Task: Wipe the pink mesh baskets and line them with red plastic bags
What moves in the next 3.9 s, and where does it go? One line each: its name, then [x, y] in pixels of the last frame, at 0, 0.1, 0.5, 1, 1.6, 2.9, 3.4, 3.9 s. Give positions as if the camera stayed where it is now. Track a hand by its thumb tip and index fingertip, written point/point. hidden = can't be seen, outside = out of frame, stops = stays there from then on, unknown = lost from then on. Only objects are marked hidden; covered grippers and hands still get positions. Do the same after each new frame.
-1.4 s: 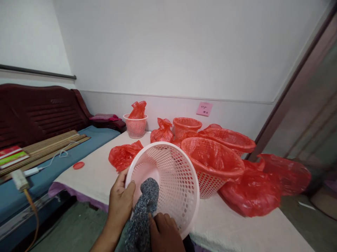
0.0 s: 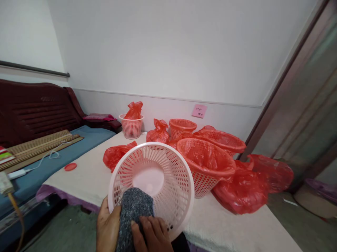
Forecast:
pale pink mesh basket: [152, 189] [152, 188] [146, 186] [142, 195] [141, 196] [155, 198] [166, 200] [176, 201]
grey speckled cleaning cloth: [134, 213] [134, 213] [147, 215] [173, 202] [178, 200] [190, 154] [124, 197] [124, 196]
left hand: [122, 201]/[120, 194] [124, 198]/[121, 190] [123, 195]/[118, 179] [118, 198]/[117, 177] [115, 201]/[114, 178] [123, 206]/[126, 181] unknown
right hand: [137, 231]/[132, 223] [134, 229]/[130, 219] [153, 222]/[149, 216] [189, 203]/[181, 191] [192, 219]/[189, 193] [185, 168]/[185, 153] [140, 194]/[134, 183] [142, 191]/[136, 180]

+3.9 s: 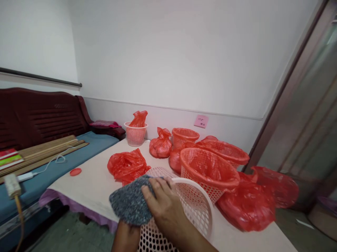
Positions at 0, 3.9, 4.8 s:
pale pink mesh basket: [180, 210] hidden [179, 223]
grey speckled cleaning cloth: [133, 201] [142, 220] [150, 239]
right hand: [149, 196]/[143, 186] [145, 250]/[139, 217] outside/[148, 251]

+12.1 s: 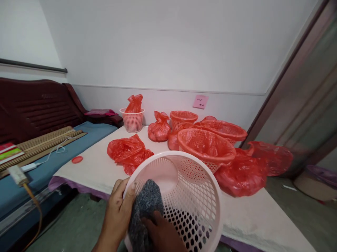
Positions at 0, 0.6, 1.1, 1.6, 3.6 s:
pale pink mesh basket: [173, 200] [176, 204] [168, 197] [171, 196] [182, 196]
grey speckled cleaning cloth: [145, 210] [161, 208] [169, 221] [171, 219] [156, 212]
left hand: [134, 185]/[138, 179] [145, 177]/[148, 177] [143, 161]/[140, 168] [149, 156]/[148, 159] [150, 177]/[148, 167]
right hand: [147, 233]/[142, 221] [168, 220]/[164, 221] [173, 241]/[178, 247] [170, 236]/[166, 234] [155, 229]/[150, 217]

